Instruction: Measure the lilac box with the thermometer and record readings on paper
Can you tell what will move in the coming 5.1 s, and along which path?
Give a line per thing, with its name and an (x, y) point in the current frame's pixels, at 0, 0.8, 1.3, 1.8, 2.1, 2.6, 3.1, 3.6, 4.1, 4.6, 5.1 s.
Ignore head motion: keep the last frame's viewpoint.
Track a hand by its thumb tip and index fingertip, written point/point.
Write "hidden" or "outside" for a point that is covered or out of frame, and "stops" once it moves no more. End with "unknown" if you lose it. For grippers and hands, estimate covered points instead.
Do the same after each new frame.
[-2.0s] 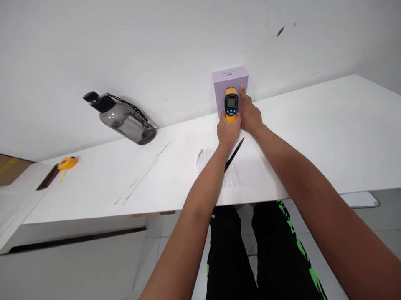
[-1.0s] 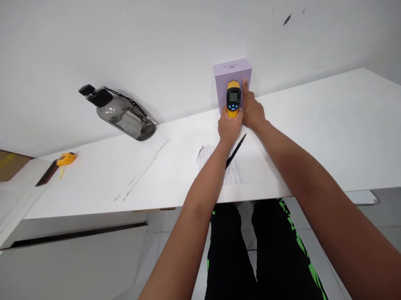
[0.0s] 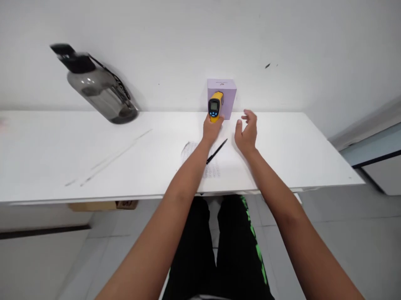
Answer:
yellow infrared thermometer: (215, 108) (207, 120) (209, 118) stops
black pen: (217, 151) (244, 163) (242, 161) (234, 149) stops
left hand: (222, 117)/(218, 116) (218, 128)/(214, 127) unknown
right hand: (235, 124)/(235, 111) (229, 158)/(229, 154) (220, 146)/(220, 145) (210, 150)/(217, 159) stops

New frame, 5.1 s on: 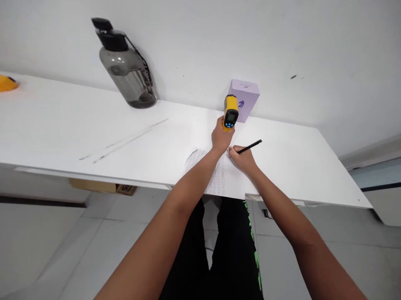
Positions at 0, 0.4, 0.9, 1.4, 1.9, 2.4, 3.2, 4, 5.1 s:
yellow infrared thermometer: (231, 114) (226, 115) (230, 119) (234, 113) (234, 114) (237, 116) (235, 115) (238, 114) (243, 111)
black pen: (247, 148) (264, 137) (263, 140) (263, 139) (256, 136) (259, 135) (246, 128) (246, 133) (260, 120)
left hand: (231, 126)/(226, 117) (231, 126)/(226, 120) (239, 124)/(233, 125) (243, 121)/(235, 122) (235, 111)/(235, 117) (239, 114)/(241, 117) (239, 111)/(238, 115) (242, 113)/(240, 116) (236, 109)/(245, 115)
right hand: (227, 148)/(232, 157) (249, 124)/(249, 136) (257, 120)/(253, 124) (256, 124)/(253, 124) (257, 120)/(247, 126) (260, 118)/(250, 125) (248, 112)/(243, 115) (247, 114)/(242, 117) (255, 103)/(252, 107)

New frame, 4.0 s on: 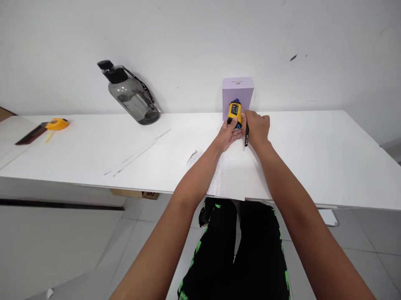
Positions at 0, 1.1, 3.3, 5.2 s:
yellow infrared thermometer: (235, 114) (237, 111) (272, 110) (263, 116)
black pen: (247, 133) (261, 116) (273, 140) (277, 137)
left hand: (238, 113)/(239, 115) (231, 110)/(244, 114) (250, 136)/(247, 142) (250, 127)/(252, 125)
right hand: (245, 113)/(242, 116) (251, 100)/(251, 103) (283, 112)/(265, 113) (270, 115)/(261, 121)

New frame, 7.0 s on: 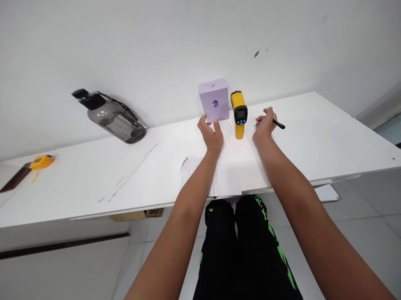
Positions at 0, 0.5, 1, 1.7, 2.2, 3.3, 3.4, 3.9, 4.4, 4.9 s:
black pen: (274, 122) hidden hidden (241, 149) (237, 149) (239, 148) stops
white paper with handwriting: (217, 176) (217, 176) (219, 178) (221, 185) (219, 182) stops
left hand: (215, 118)/(206, 113) (202, 138)/(211, 135) (219, 175)/(208, 157) (222, 184)/(210, 162) stops

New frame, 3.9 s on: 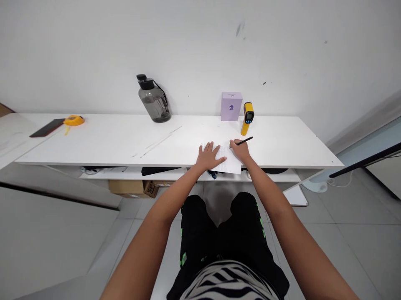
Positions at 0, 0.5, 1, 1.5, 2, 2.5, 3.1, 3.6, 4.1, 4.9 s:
yellow infrared thermometer: (248, 117) (248, 117) (248, 117) (248, 117) (248, 117) (248, 117) (248, 117) (231, 116) stops
black pen: (242, 142) (241, 142) (242, 142) (240, 141) (239, 144) (216, 140) stops
right hand: (231, 141)/(233, 148) (230, 142)/(232, 148) (231, 142)/(233, 148) (231, 143)/(233, 149) (229, 139)/(229, 144) (230, 145)/(234, 131) (238, 126)/(256, 117) (222, 120)/(226, 120) unknown

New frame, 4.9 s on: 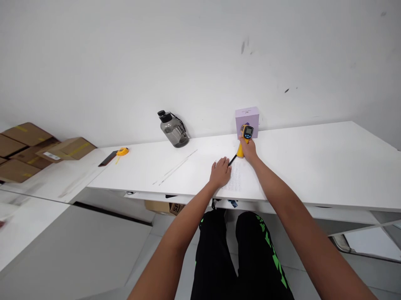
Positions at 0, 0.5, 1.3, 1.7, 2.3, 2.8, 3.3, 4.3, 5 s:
yellow infrared thermometer: (246, 135) (243, 135) (238, 134) (239, 133) (238, 134) (239, 134) (239, 134) (236, 134) (234, 134)
right hand: (240, 135)/(241, 139) (235, 129)/(235, 133) (228, 131)/(233, 129) (230, 130)/(234, 129) (229, 130)/(232, 129) (229, 130)/(233, 129) (230, 129)/(232, 130) (227, 131)/(231, 129) (226, 132)/(229, 131)

